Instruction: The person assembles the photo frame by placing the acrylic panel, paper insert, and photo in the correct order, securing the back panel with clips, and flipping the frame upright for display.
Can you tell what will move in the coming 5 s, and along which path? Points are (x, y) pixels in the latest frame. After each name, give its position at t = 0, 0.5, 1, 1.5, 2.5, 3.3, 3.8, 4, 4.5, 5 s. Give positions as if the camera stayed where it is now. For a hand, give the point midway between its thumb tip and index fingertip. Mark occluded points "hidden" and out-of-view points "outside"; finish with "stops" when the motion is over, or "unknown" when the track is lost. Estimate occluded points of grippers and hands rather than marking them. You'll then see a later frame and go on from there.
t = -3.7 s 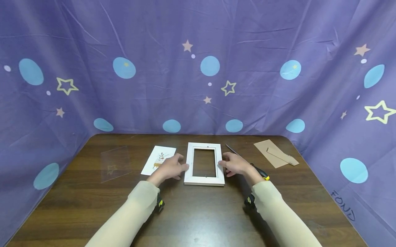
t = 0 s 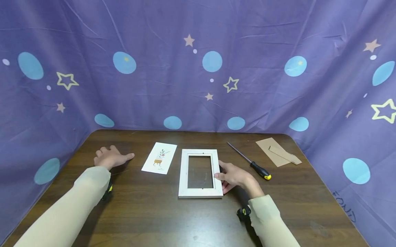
clear acrylic panel: (115, 160) (115, 159) (114, 158) (112, 159) (111, 159) (112, 159) (113, 159) (113, 158) (115, 156) (138, 144)
left hand: (117, 152) (113, 152) (108, 153) (100, 155) (97, 154) (97, 155) (100, 155) (102, 155) (107, 145) (127, 136)

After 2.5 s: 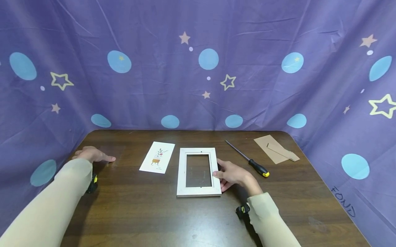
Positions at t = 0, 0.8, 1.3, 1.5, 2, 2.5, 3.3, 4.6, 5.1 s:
clear acrylic panel: (108, 159) (108, 160) (110, 159) (110, 158) (112, 157) (135, 144) (180, 153) (196, 168) (197, 169)
left hand: (94, 155) (94, 156) (97, 155) (99, 155) (103, 146) (123, 136) (165, 148) (183, 160) (185, 161)

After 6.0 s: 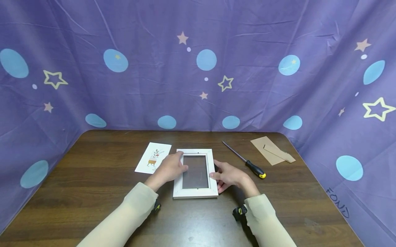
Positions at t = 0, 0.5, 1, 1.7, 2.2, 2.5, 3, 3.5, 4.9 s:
left hand: (181, 159) (180, 159) (181, 161) (181, 161) (171, 152) (162, 150) (157, 158) (157, 159) (155, 157)

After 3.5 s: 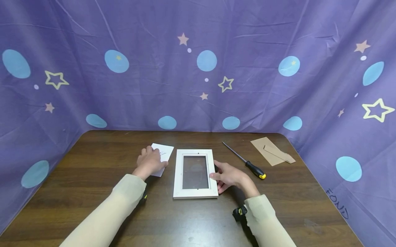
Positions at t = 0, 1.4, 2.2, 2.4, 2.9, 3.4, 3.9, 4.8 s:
deer picture card: (157, 159) (160, 153) (159, 152) (166, 153) (181, 158) (189, 168) (193, 171) (194, 172)
left hand: (158, 159) (156, 157) (152, 142) (154, 141) (168, 151) (175, 163) (178, 162) (183, 165)

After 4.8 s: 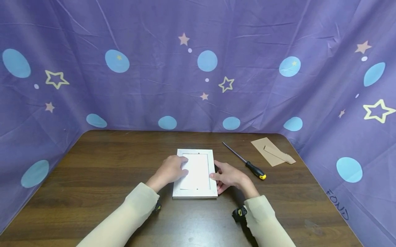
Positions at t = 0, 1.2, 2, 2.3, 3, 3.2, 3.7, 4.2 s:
left hand: (183, 165) (173, 160) (172, 167) stops
right hand: (207, 169) (207, 168) (206, 168) (206, 168) (238, 143) (252, 137) (268, 146) (271, 150)

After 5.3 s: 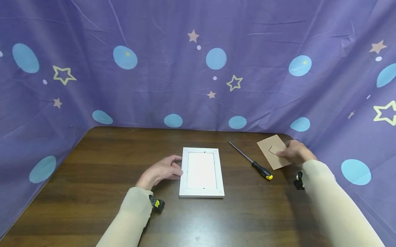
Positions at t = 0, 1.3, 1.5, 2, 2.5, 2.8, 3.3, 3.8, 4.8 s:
brown back panel with stand: (275, 152) (222, 146) (214, 151) (206, 162) (202, 168) stops
right hand: (276, 152) (227, 144) (219, 151) (210, 162) (207, 165) stops

